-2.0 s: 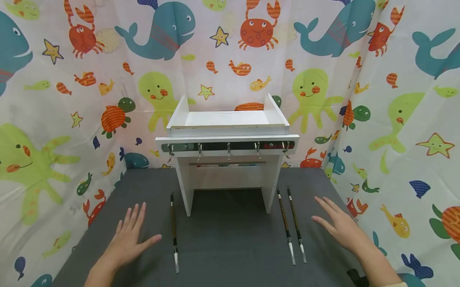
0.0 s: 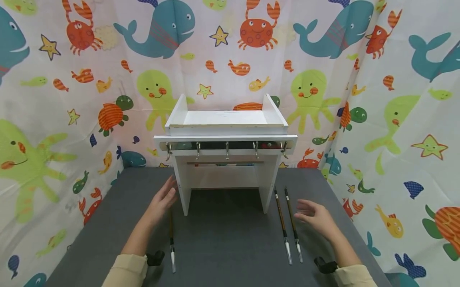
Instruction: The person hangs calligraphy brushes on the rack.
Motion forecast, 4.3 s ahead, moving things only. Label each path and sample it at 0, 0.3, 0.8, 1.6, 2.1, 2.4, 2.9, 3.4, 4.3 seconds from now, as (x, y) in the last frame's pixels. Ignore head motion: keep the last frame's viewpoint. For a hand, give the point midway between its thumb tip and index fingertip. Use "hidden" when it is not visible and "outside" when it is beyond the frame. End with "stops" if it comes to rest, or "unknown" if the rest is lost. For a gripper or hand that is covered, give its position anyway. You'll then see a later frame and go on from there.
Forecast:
calligraphy brush with dark brown handle: (293, 224) (293, 224) (293, 224) (293, 224) (294, 224) (294, 222) (298, 215) (297, 204) (296, 196)
right hand: (296, 206) (296, 206) (293, 206) (292, 209) (294, 213) (296, 214) (297, 208) (294, 196) (292, 189)

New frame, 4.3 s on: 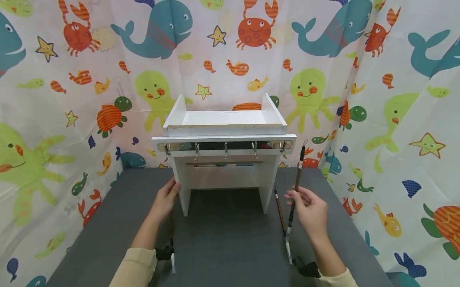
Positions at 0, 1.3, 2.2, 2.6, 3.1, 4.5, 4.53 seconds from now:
calligraphy brush with dark brown handle: (295, 196) (274, 201) (263, 207) (262, 207) (260, 206) (252, 187) (252, 187)
right hand: (291, 189) (270, 199) (259, 206) (259, 205) (257, 203) (271, 198) (272, 198)

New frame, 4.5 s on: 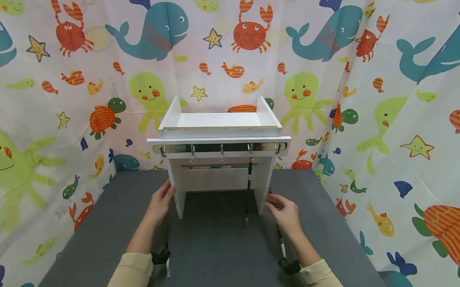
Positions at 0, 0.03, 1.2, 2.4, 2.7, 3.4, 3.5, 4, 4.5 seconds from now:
calligraphy brush with reddish-brown handle: (279, 230) (279, 230) (278, 225) (276, 226) (279, 223) (280, 214) (281, 211) (283, 206) (288, 199)
right hand: (267, 199) (267, 199) (279, 210) (277, 221) (279, 219) (280, 208) (280, 206) (280, 200) (283, 196)

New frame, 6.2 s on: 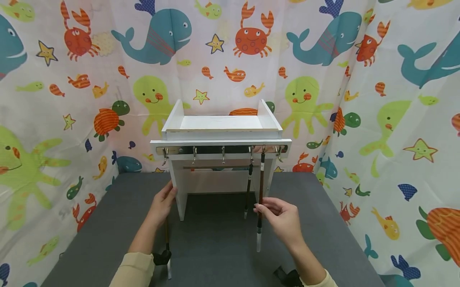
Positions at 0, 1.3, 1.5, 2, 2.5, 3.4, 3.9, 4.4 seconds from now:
calligraphy brush with reddish-brown handle: (261, 201) (232, 213) (231, 212) (230, 208) (227, 199) (221, 186) stops
right hand: (258, 203) (232, 216) (231, 215) (230, 212) (229, 207) (257, 191) (277, 176) (271, 177)

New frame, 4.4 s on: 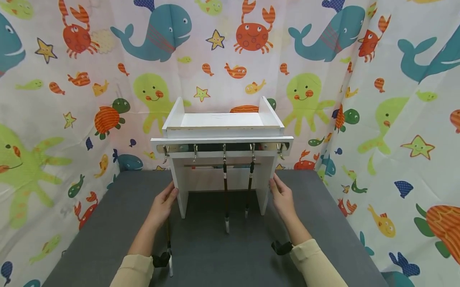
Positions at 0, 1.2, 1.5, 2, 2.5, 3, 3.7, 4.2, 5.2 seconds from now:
calligraphy brush with olive-brown handle: (169, 234) (169, 234) (169, 234) (169, 231) (167, 229) (163, 228) (163, 218) (159, 210) (158, 199)
left hand: (179, 184) (170, 209) (170, 213) (172, 217) (169, 219) (168, 219) (167, 212) (165, 205) (168, 196)

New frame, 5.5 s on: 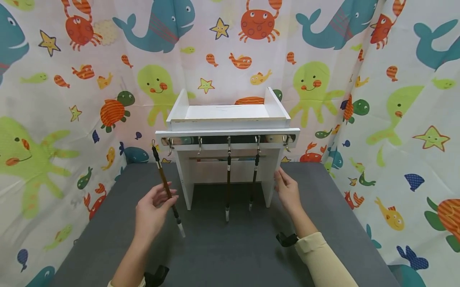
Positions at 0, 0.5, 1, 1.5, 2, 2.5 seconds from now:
calligraphy brush with olive-brown handle: (168, 191) (185, 194) (189, 199) (190, 199) stops
left hand: (178, 189) (193, 194) (195, 198) (196, 198) (197, 198) (200, 196)

